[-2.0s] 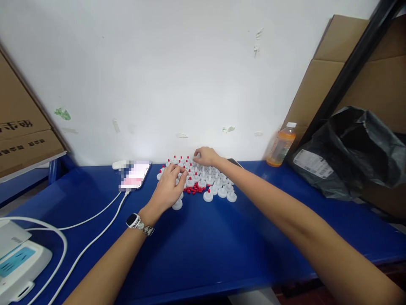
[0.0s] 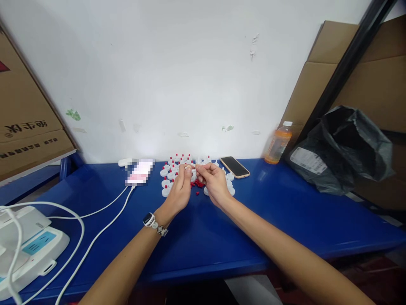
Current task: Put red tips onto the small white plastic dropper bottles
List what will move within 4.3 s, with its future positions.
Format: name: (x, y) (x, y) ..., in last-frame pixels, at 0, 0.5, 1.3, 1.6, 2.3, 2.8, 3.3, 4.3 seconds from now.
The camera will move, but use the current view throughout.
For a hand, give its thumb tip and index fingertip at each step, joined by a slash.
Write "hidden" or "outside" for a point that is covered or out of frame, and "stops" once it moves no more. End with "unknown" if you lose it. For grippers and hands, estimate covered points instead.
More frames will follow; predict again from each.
white plastic dropper cap: (190, 169) (198, 159) (193, 159) (197, 161) hidden hidden hidden hidden
small red tip: (195, 167) (198, 152) (193, 153) (198, 155) hidden hidden hidden hidden
white plastic dropper cap: hidden hidden hidden hidden (199, 165) (203, 176) (193, 168) (194, 168)
left hand: (191, 168)/(195, 170) (186, 167)/(188, 166) (188, 168)/(191, 175) (189, 168)/(192, 176) (200, 178)/(198, 163) (204, 181)/(207, 173) (193, 171)/(195, 164) (193, 169)/(196, 164)
right hand: (196, 164)/(201, 171) (199, 151)/(201, 152) (196, 155)/(195, 155) (201, 157)/(199, 157) (203, 160)/(206, 162) (219, 191)/(219, 189) (205, 162)/(204, 161) (201, 163)/(207, 169)

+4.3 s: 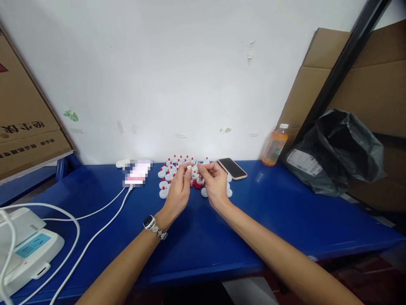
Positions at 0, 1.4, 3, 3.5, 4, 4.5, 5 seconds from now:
white plastic dropper cap: (191, 169) (196, 162) hidden hidden hidden hidden hidden
small red tip: (197, 166) (196, 157) hidden hidden hidden hidden hidden
white plastic dropper cap: hidden hidden (193, 173) (193, 164) (195, 164) hidden hidden
small red tip: hidden hidden (199, 172) (198, 159) (195, 158) hidden hidden
white plastic dropper cap: hidden hidden hidden hidden hidden (202, 168) (187, 172)
left hand: (190, 170)/(194, 166) (188, 172)/(189, 169) (193, 174)/(197, 169) (193, 170)/(188, 157) (190, 173)/(190, 174) (191, 174)/(191, 175) (187, 171)/(191, 170)
right hand: (199, 164)/(204, 171) (197, 159)/(197, 160) (200, 174)/(202, 174) (198, 160)/(203, 164) (197, 160)/(196, 162) (203, 165)/(202, 166) (198, 181)/(199, 181)

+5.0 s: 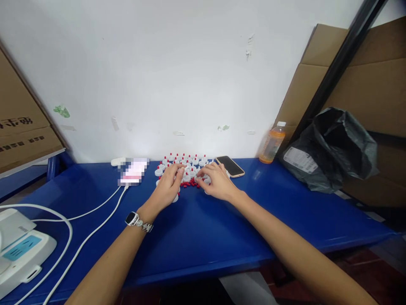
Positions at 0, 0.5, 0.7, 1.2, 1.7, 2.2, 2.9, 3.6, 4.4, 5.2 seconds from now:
white plastic dropper cap: (185, 170) (186, 172) (188, 172) (189, 170) (185, 168) (187, 168) (199, 161) (193, 161) hidden hidden
small red tip: hidden (197, 174) (195, 168) (194, 167) (189, 167) (190, 168) (199, 157) hidden hidden hidden
right hand: (196, 179)/(197, 179) (196, 174)/(196, 174) (196, 168)/(197, 168) (196, 167)/(203, 173) (190, 169)/(198, 175) (191, 168)/(196, 172) (201, 162)/(199, 163) (194, 158)/(195, 158) (195, 167)/(194, 169) (196, 170)/(198, 172)

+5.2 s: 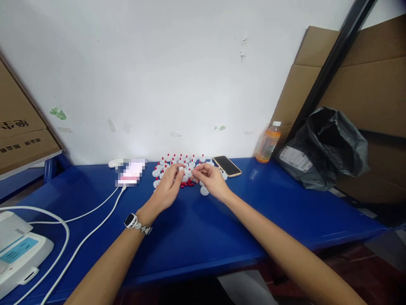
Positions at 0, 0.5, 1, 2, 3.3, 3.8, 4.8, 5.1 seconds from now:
small red tip: (192, 170) (192, 170) (190, 166) (189, 162) hidden hidden hidden hidden
white plastic dropper cap: hidden hidden hidden hidden (179, 172) (183, 172) (190, 167) hidden
small red tip: hidden hidden hidden hidden (190, 172) (188, 171) (190, 161) hidden

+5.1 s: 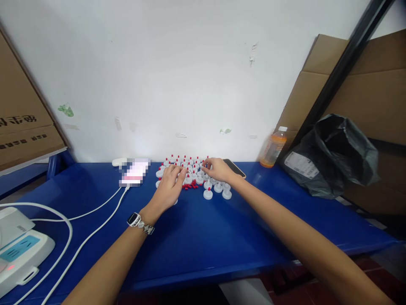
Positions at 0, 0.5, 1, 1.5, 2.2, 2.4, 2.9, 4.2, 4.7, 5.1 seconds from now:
white plastic dropper cap: (202, 172) (194, 172) (192, 176) (191, 173) (190, 172) (189, 172) (199, 170) hidden hidden hidden
white plastic dropper cap: hidden hidden hidden hidden hidden hidden hidden (198, 188) (177, 172) (171, 178)
small red tip: hidden hidden hidden hidden hidden hidden hidden (186, 204) (186, 204) (189, 193)
left hand: (185, 170)/(189, 175) (194, 179)/(193, 169) (189, 174)/(195, 171) (189, 173)/(195, 171) unknown
right hand: (202, 168)/(202, 168) (199, 166)/(200, 168) (201, 185)/(202, 185) (199, 168)/(199, 167) (195, 169)/(202, 176) (193, 172)/(201, 178) (200, 166)/(202, 168) (199, 184)/(200, 186) (186, 197)/(187, 193) (173, 209)/(173, 208)

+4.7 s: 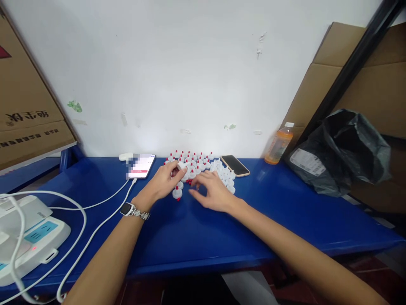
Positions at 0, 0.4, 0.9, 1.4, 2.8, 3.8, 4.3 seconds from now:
white plastic dropper cap: (182, 166) (176, 172) (177, 169) (196, 170) (203, 164) hidden hidden
small red tip: (178, 200) (186, 188) (196, 172) (202, 167) (204, 159) hidden hidden
left hand: (187, 170)/(183, 175) (178, 170)/(170, 181) (179, 165)/(174, 179) (199, 171)/(194, 181) (192, 167)/(188, 177) (201, 175)/(200, 165) (201, 177)/(201, 169)
right hand: (191, 190)/(192, 186) (178, 201)/(178, 200) (194, 176)/(197, 179) (204, 166)/(211, 174) (203, 161)/(204, 162) (205, 164)/(205, 166) (217, 180)/(216, 181)

